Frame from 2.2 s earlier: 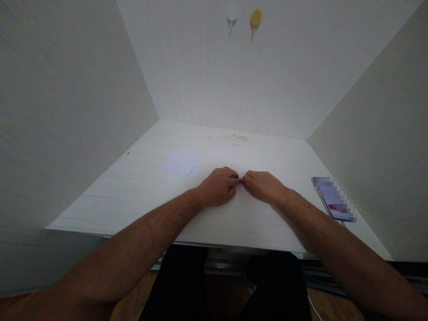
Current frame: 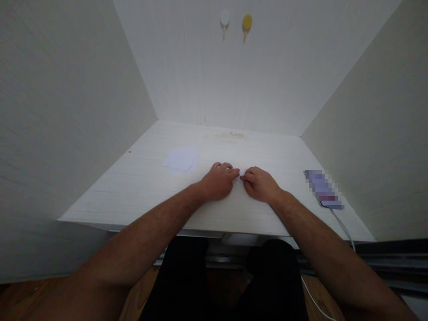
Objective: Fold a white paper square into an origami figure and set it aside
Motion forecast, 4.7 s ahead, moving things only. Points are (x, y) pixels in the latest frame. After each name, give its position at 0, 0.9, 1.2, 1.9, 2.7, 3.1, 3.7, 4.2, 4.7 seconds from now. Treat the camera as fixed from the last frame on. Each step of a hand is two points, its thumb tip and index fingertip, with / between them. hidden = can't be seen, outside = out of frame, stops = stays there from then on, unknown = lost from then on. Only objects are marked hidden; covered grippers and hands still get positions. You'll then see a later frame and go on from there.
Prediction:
folded white origami paper: (240, 175) (241, 175) (240, 176) (239, 177) (239, 173) (233, 171) (235, 171) (235, 165) (235, 165)
left hand: (228, 181)/(240, 172) (229, 182)/(240, 173) (230, 182)/(241, 173) (230, 182)/(240, 172) (230, 178)/(234, 177) (229, 175)/(228, 177) (231, 176)/(232, 169) (236, 162)/(234, 163) (234, 163)/(233, 159)
right hand: (246, 182)/(240, 179) (245, 177)/(243, 177) (244, 177)/(244, 180) (246, 182)/(241, 178) (248, 170)/(244, 168) (236, 174)/(239, 170) (238, 174)/(238, 170) (236, 161)/(239, 160) (237, 162)/(237, 160)

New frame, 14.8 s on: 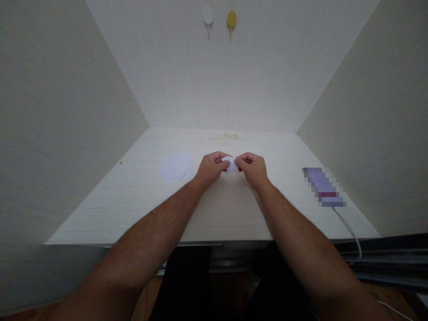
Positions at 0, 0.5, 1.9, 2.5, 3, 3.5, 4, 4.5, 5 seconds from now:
right hand: (235, 159)/(236, 162) (235, 159)/(237, 161) (236, 158)/(237, 164) (236, 162)/(232, 158) (233, 164)/(234, 165) (236, 164)/(232, 159) (234, 165)/(230, 162) (230, 168)/(230, 166) (232, 165)/(233, 166)

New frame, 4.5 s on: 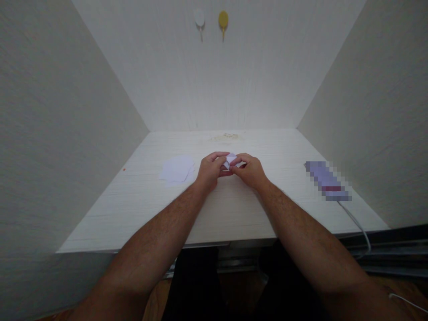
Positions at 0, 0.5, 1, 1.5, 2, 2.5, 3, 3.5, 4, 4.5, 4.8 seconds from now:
left hand: (229, 158)/(229, 155) (234, 166)/(232, 154) (233, 166)/(232, 153) (235, 169)/(233, 154) (230, 169)/(233, 153) (224, 168)/(232, 154) (228, 164)/(232, 154) stops
right hand: (231, 167)/(231, 166) (233, 164)/(234, 166) (233, 164)/(234, 167) (234, 165)/(235, 166) (236, 164)/(237, 166) (240, 160)/(241, 163) (237, 159)/(239, 160) (237, 160)/(238, 163) (240, 161)/(236, 158) (239, 158)/(239, 155) (240, 157)/(239, 157)

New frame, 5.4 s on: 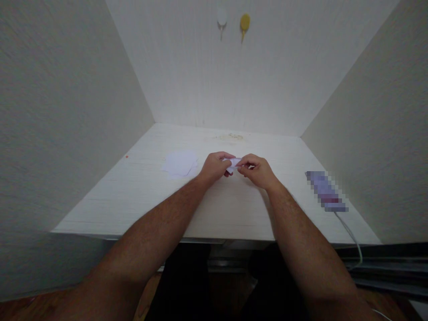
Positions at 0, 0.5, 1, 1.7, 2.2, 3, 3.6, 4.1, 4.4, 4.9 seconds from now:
left hand: (231, 164)/(236, 160) (237, 162)/(238, 157) stops
right hand: (238, 169)/(237, 167) (239, 164)/(243, 164) (242, 160)/(244, 159) (245, 160)/(244, 156) (244, 160)/(243, 158) (244, 159)/(242, 157) (243, 161)/(243, 161) (240, 160)/(242, 160) (240, 160)/(241, 161) (242, 161)/(243, 164)

